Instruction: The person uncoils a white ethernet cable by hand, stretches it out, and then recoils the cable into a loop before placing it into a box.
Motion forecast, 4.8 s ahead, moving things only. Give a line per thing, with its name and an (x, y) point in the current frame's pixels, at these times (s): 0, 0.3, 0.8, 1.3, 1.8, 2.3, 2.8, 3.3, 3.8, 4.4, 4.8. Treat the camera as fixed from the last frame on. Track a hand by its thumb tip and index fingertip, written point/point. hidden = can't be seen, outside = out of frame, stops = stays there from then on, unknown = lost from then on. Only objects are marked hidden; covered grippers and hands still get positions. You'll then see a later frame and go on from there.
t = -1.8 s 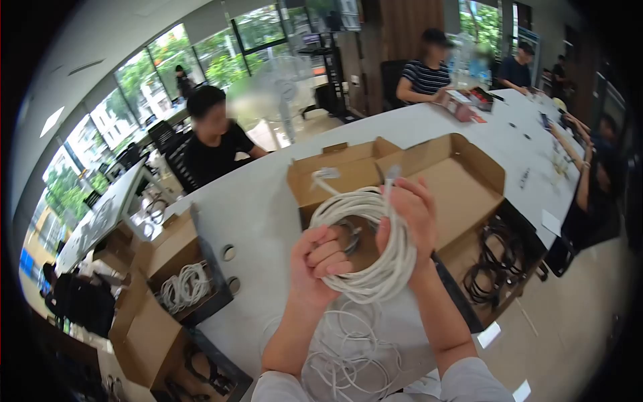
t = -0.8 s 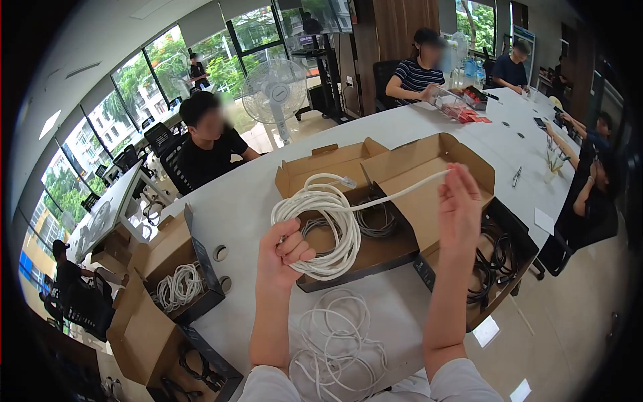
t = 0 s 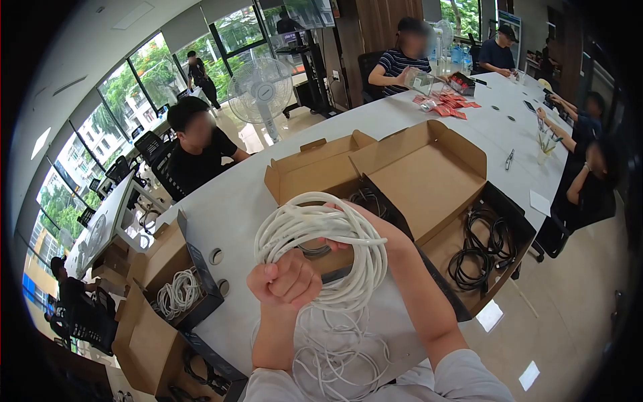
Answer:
thick coiled white ethernet cable: (321, 251) (323, 245) (339, 263) (297, 238) (319, 229) (289, 225) (275, 221) (329, 263) (280, 214) (299, 209) (308, 204)
left hand: (269, 268)/(272, 280) (270, 230)/(268, 246) (301, 254)/(331, 255) (277, 241)/(288, 243) (311, 247)/(315, 249) (264, 223)/(271, 223) (246, 226)/(255, 227) (326, 301)/(315, 285) (257, 229)/(270, 228) (274, 213)/(282, 202) (296, 210)/(278, 195)
right hand: (331, 228)/(317, 217) (334, 260)/(313, 242) (334, 231)/(322, 214) (419, 173)/(411, 175) (327, 252)/(320, 240) (321, 235)/(310, 228) (369, 210)/(357, 205) (333, 211)/(320, 206) (337, 194)/(305, 222) (310, 238)/(310, 225) (328, 217)/(327, 213)

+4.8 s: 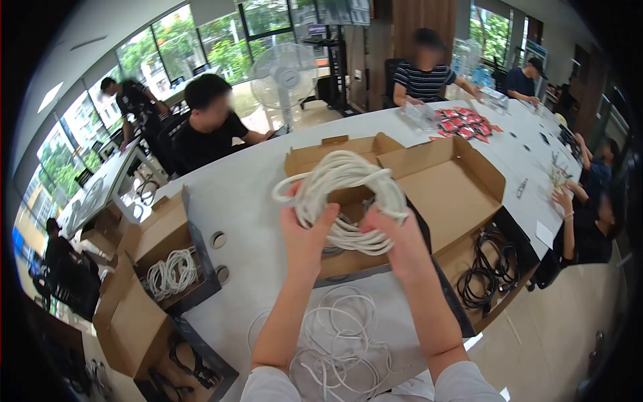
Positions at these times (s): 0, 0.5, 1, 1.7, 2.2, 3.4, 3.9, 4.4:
thick coiled white ethernet cable: (349, 201) (350, 213) (353, 215) (354, 219) (364, 217) (356, 227) (360, 232) (388, 225)
left hand: (334, 205)/(314, 186) (337, 219)/(318, 180) (332, 218)/(311, 186) (331, 231)/(342, 213) (351, 240)/(306, 185) (327, 227)/(328, 195) (332, 236)/(333, 205) (370, 268)/(353, 214)
right hand: (372, 219)/(369, 214) (384, 218)/(374, 215) (390, 212)/(377, 215) (393, 208)/(392, 229) (395, 213)/(389, 213) (366, 234)/(367, 230) (371, 240)/(371, 237) (410, 213)/(408, 210)

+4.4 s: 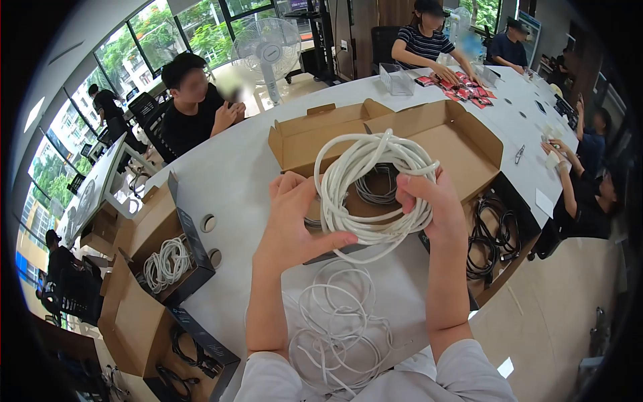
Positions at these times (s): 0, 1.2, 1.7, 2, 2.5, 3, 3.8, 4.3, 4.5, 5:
thick coiled white ethernet cable: (376, 193) (168, 320) (147, 290) (136, 261) (156, 259) (173, 256) (168, 259) (164, 261) stops
left hand: (359, 242)/(336, 183) (144, 299)/(133, 287) (139, 303)/(115, 287) (168, 323)/(138, 303) (167, 332)/(149, 314) (165, 322)/(154, 308) (366, 360)/(354, 350) (404, 347)/(405, 316) (401, 336)/(405, 301) (403, 313)/(404, 294)
right hand: (399, 178)/(398, 175) (202, 369)/(156, 335) (161, 295)/(147, 293) (143, 268)/(137, 266) (169, 280)/(158, 271) (155, 284)/(151, 268) (417, 357)/(415, 352) (445, 365)/(459, 339) (451, 357)/(464, 334) (444, 353)/(454, 329)

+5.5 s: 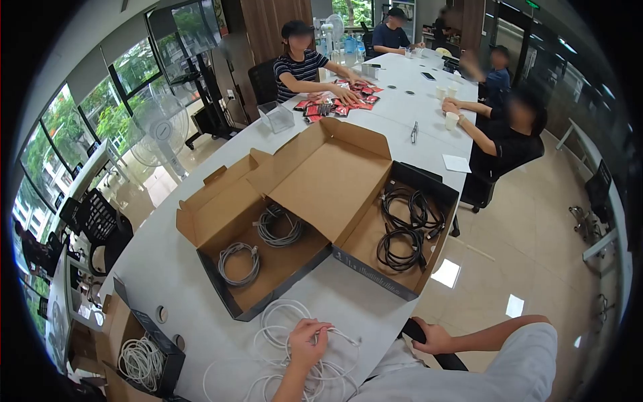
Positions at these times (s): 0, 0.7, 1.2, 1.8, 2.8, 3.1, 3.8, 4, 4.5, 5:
loose white ethernet cable: (296, 337) (289, 337) (288, 338) (290, 341) (292, 341) (305, 347) (293, 368) (310, 342) (318, 335) (375, 275)
thin loose white cable: (276, 382) (276, 382) (276, 382) (276, 382) (276, 382) (276, 382) (276, 382) (276, 382) (285, 390) (236, 384)
left hand: (323, 329)/(329, 325) (315, 333)/(320, 331) (317, 337)/(321, 334) (331, 345)/(326, 348) (329, 338)/(329, 338) (332, 342)/(332, 333) (246, 373)/(238, 367) (239, 391)/(229, 384) (323, 384)/(297, 366) (249, 368)/(223, 356)
right hand: (414, 343)/(416, 318) (416, 343)/(417, 319) (415, 346)/(416, 322) (412, 347)/(403, 330) (421, 351)/(415, 334) (380, 379)/(381, 376) (340, 343)/(336, 333) (337, 331)/(335, 317) (314, 321)/(309, 314) (401, 261)/(392, 252)

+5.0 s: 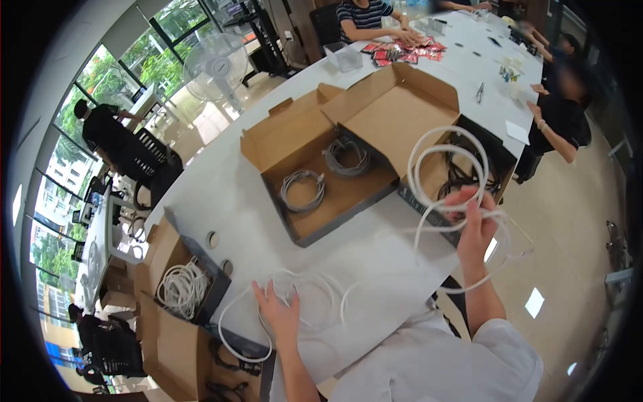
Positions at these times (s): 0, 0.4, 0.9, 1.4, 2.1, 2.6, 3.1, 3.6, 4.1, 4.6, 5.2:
loose white ethernet cable: (457, 201) (418, 180) (306, 190) (289, 232) (279, 235) (251, 222) (272, 192) (277, 216) (275, 209) (263, 214) (311, 217)
thin loose white cable: (281, 312) (305, 300) stops
left hand: (297, 295)/(274, 281) (313, 294)/(287, 273) (335, 251)/(288, 210) (299, 249)/(244, 213) (229, 257)/(242, 206) (207, 240)/(205, 222) (211, 240)/(217, 211) (225, 232)/(230, 222) (219, 225)/(216, 214) (184, 253)/(184, 246) (208, 273)/(196, 238)
right hand: (471, 200)/(464, 191) (445, 143)/(427, 136) (286, 179)/(278, 175) (293, 235)/(281, 217) (295, 217)/(300, 196) (276, 214)/(281, 216) (319, 145)/(313, 147) (306, 207)/(289, 212) (311, 224)/(281, 206) (330, 136)/(320, 143) (315, 170)/(321, 135)

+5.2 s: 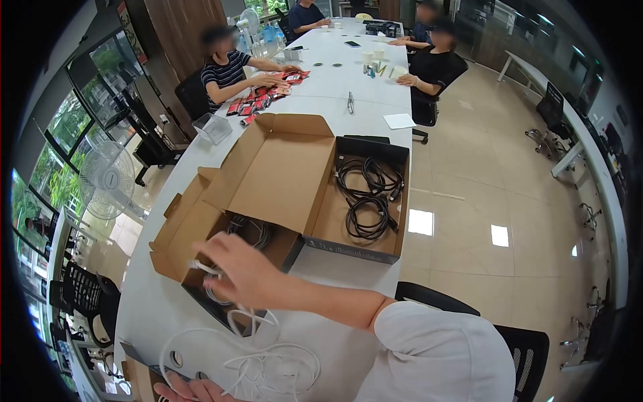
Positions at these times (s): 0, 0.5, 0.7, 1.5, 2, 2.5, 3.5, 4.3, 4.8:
loose white ethernet cable: (233, 322) (214, 334) (211, 347) (259, 241) (252, 267) (215, 284) (193, 326) (230, 315) (233, 328)
left hand: outside/(154, 385) outside outside/(131, 385) (272, 337)/(255, 323) (205, 340)/(219, 347) (172, 361)/(175, 358) (232, 347)/(224, 333) (223, 372)/(209, 334) (249, 329)/(198, 309)
right hand: (212, 281)/(200, 247) (255, 385)/(237, 375) (242, 385)/(238, 370) (230, 248)/(230, 255) (224, 280)/(218, 276) (250, 365)/(238, 353) (222, 363)/(219, 346) (218, 282)/(227, 294) (268, 374)/(281, 356)

